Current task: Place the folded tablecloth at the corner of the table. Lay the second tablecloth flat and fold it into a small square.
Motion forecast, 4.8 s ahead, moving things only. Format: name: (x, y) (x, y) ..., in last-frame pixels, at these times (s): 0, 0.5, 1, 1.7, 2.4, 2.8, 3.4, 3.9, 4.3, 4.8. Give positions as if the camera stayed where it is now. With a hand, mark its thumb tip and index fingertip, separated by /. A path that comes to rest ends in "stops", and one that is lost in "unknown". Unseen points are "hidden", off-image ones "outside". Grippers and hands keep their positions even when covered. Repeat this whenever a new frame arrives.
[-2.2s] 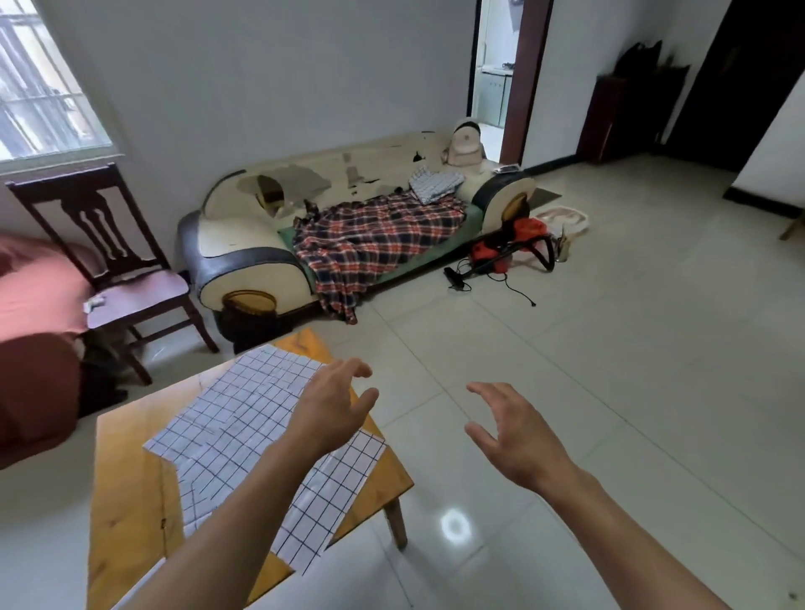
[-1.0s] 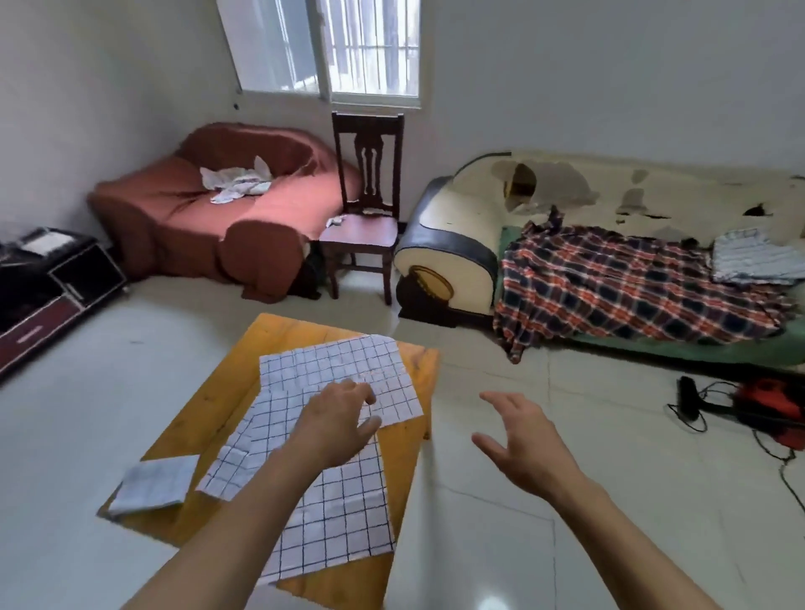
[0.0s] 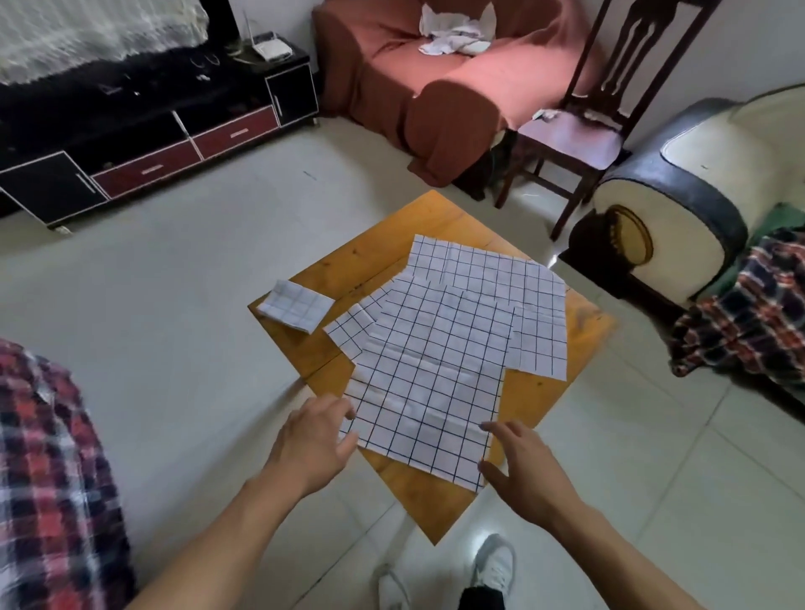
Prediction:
white grid-patterned tablecloth: (431, 375) (431, 375) (428, 369) (436, 370) (447, 416) (443, 411) stops
left hand: (359, 428)/(356, 413) (355, 453)/(359, 427) (337, 443)/(351, 434) (380, 426)/(383, 425) (394, 410)/(395, 410) (392, 378)/(392, 379) (394, 358)/(395, 355) (385, 369)/(381, 350) (392, 404)/(389, 391) (424, 458)/(418, 431)
right hand: (477, 459)/(479, 418) (435, 477)/(438, 440) (444, 484)/(447, 444) (485, 451)/(479, 450) (529, 416)/(525, 417) (500, 379)/(496, 380) (489, 353)/(486, 356) (485, 362)/(481, 347) (475, 401)/(475, 381) (448, 443)/(455, 409)

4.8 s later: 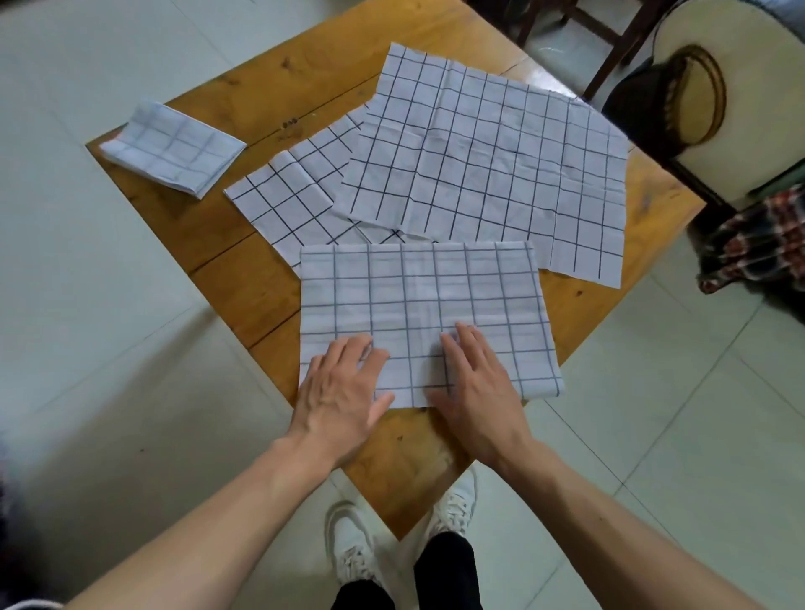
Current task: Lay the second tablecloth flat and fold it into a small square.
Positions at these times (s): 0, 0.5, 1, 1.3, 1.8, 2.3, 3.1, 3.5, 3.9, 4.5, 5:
white grid-patterned tablecloth: (424, 321) (423, 322) (417, 319) (414, 302) (414, 303) (415, 303) (416, 303) (411, 308) (410, 310) (416, 305) (464, 313)
left hand: (388, 404)/(381, 362) (363, 415)/(364, 375) (399, 414)/(405, 372) (403, 388)/(397, 349) (392, 388)/(405, 359) (367, 383)/(380, 358) (276, 419)/(314, 364) (275, 415)/(305, 384) (287, 413)/(305, 403) (340, 412)/(342, 411) (369, 406)/(383, 368)
right hand: (430, 383)/(444, 329) (474, 386)/(482, 342) (502, 377)/(497, 334) (481, 346)/(483, 305) (518, 367)/(514, 325) (561, 376)/(537, 320) (434, 368)/(433, 326) (418, 375)/(426, 330) (410, 392)/(425, 329) (390, 425)/(397, 343) (480, 394)/(460, 385)

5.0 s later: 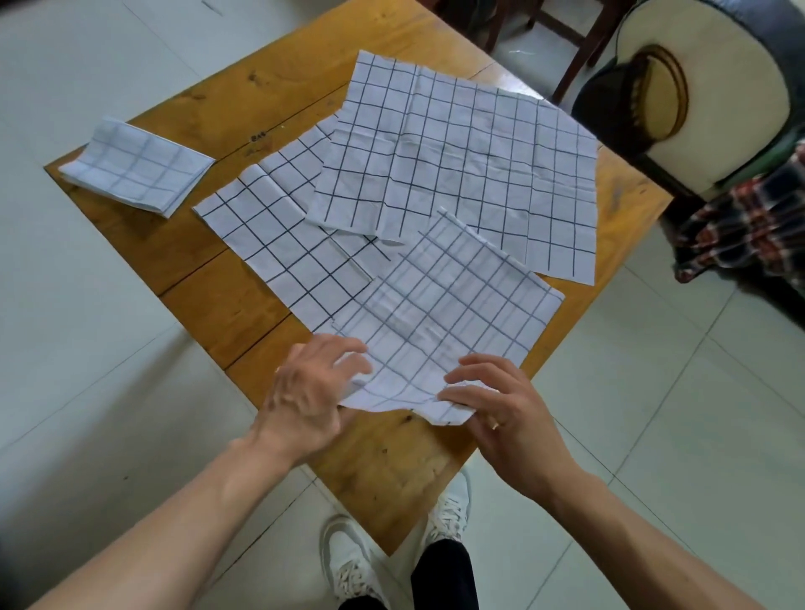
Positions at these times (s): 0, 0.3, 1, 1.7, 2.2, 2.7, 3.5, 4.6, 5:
white grid-patterned tablecloth: (440, 321) (437, 344) (417, 367) (417, 381) (420, 319) stops
left hand: (350, 420)/(362, 381) (341, 407)/(342, 407) (348, 460)/(346, 452) (342, 404)/(345, 389) (356, 349)/(343, 355) (347, 340)/(331, 319) (346, 347)/(340, 342) (444, 371)/(435, 328) (381, 365)/(384, 323)
right hand: (459, 402)/(440, 394) (469, 439)/(470, 391) (469, 416)/(467, 396) (490, 410)/(483, 385) (496, 365)/(502, 372) (494, 348)/(507, 330) (491, 349)/(504, 333) (461, 366)/(482, 285) (461, 368)/(488, 269)

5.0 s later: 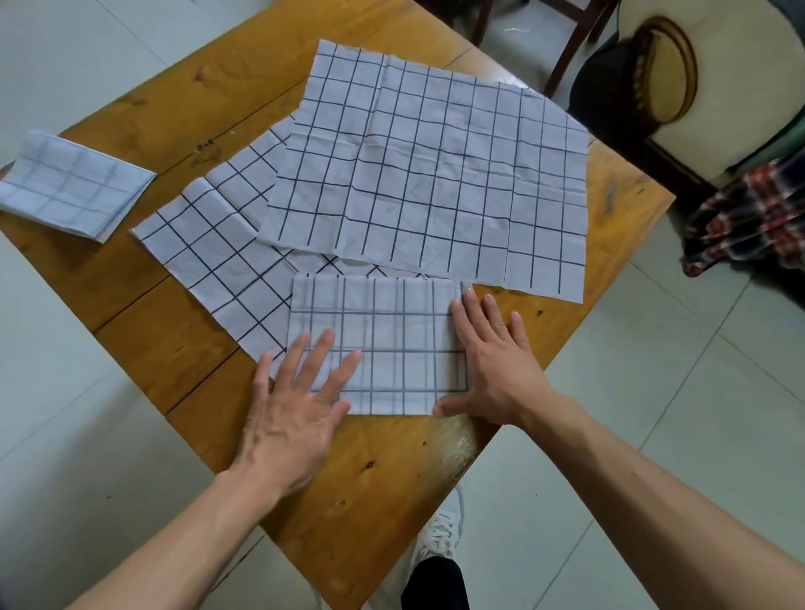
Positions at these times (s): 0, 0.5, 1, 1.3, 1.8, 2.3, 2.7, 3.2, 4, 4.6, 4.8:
white grid-patterned tablecloth: (380, 345) (380, 344) (383, 346) (381, 343) (382, 343) (378, 351) (404, 341) (370, 392) (364, 384) (361, 359) (365, 355)
left hand: (341, 402)/(347, 353) (289, 403)/(302, 351) (288, 408)/(298, 356) (302, 427)/(323, 374) (304, 407)/(346, 355) (315, 407)/(318, 400) (359, 427)/(358, 399) (285, 445)/(299, 444) (319, 463)/(313, 422) (309, 395)/(303, 388) (311, 380)/(295, 369)
right hand: (431, 404)/(460, 291) (450, 404)/(458, 286) (452, 412)/(462, 293) (408, 399)/(422, 321) (413, 404)/(425, 322) (386, 423)/(397, 337) (414, 402)/(405, 396) (422, 429)/(421, 414) (429, 416)/(422, 403) (435, 388)/(423, 371) (431, 375)/(443, 339)

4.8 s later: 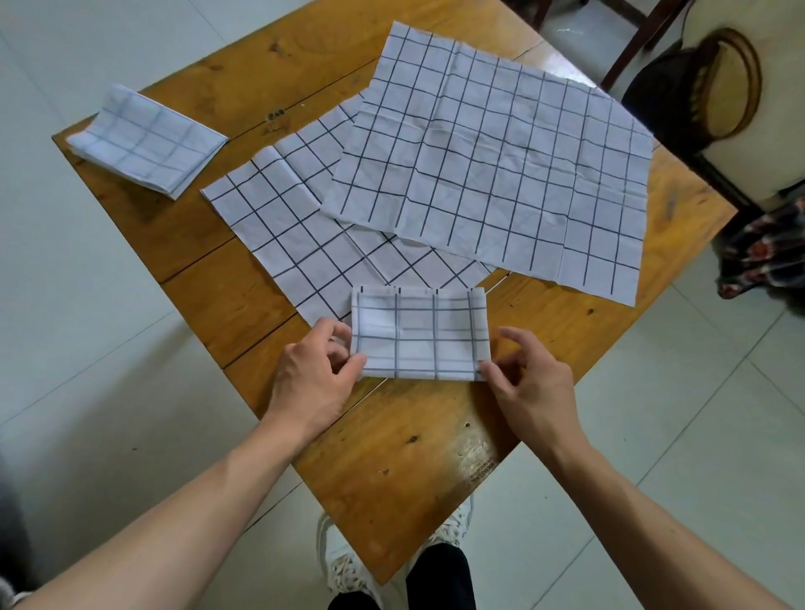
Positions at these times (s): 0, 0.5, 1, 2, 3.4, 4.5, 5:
white grid-patterned tablecloth: (419, 333) (421, 333) (422, 334) (416, 331) (422, 334) (427, 326) (361, 369)
left hand: (366, 351)/(351, 339) (370, 348)/(352, 322) (368, 360)/(371, 333) (442, 356)/(457, 300) (391, 385)/(380, 348) (372, 357)/(383, 355) (109, 327)/(85, 365)
right hand: (481, 360)/(495, 326) (479, 357)/(496, 321) (482, 366)/(478, 334) (461, 374)/(455, 291) (466, 368)/(466, 335) (456, 390)/(464, 337) (564, 295)/(560, 297)

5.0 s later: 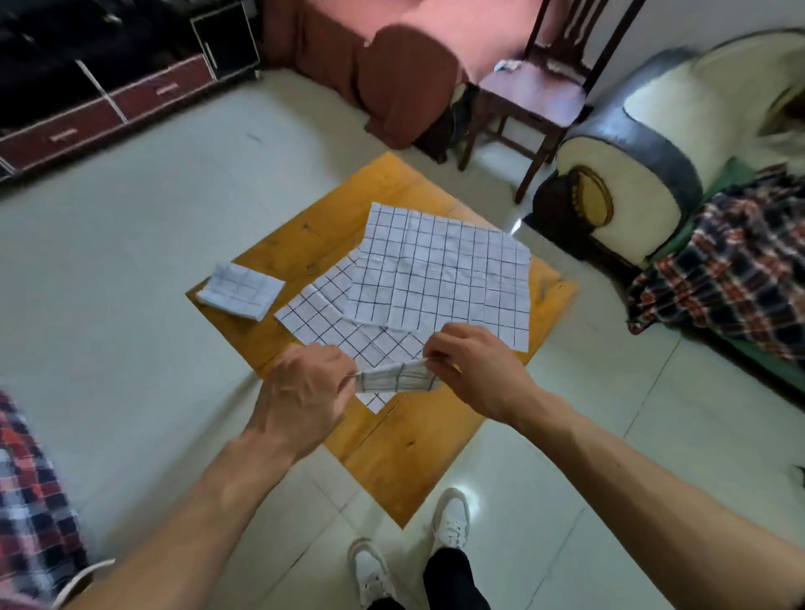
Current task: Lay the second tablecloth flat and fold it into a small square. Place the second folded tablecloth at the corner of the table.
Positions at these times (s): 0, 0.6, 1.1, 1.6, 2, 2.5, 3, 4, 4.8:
white grid-patterned tablecloth: (394, 376) (392, 359) (91, 304) outside (7, 126) (149, 104) (237, 169) (248, 173) hidden
left hand: (352, 373)/(349, 380) (293, 330)/(291, 330) outside/(44, 280) outside (6, 131)/outside (145, 109)/(139, 101) (239, 158)/(243, 149) (274, 139)/(280, 134) (251, 204)/(303, 201)
right hand: (427, 359)/(429, 359) (450, 283)/(451, 288) (225, 221)/(234, 231) outside (110, 129)/(109, 128) (220, 126)/(218, 122) (292, 189)/(286, 182) (300, 159)/(315, 150) (222, 337)/(313, 338)

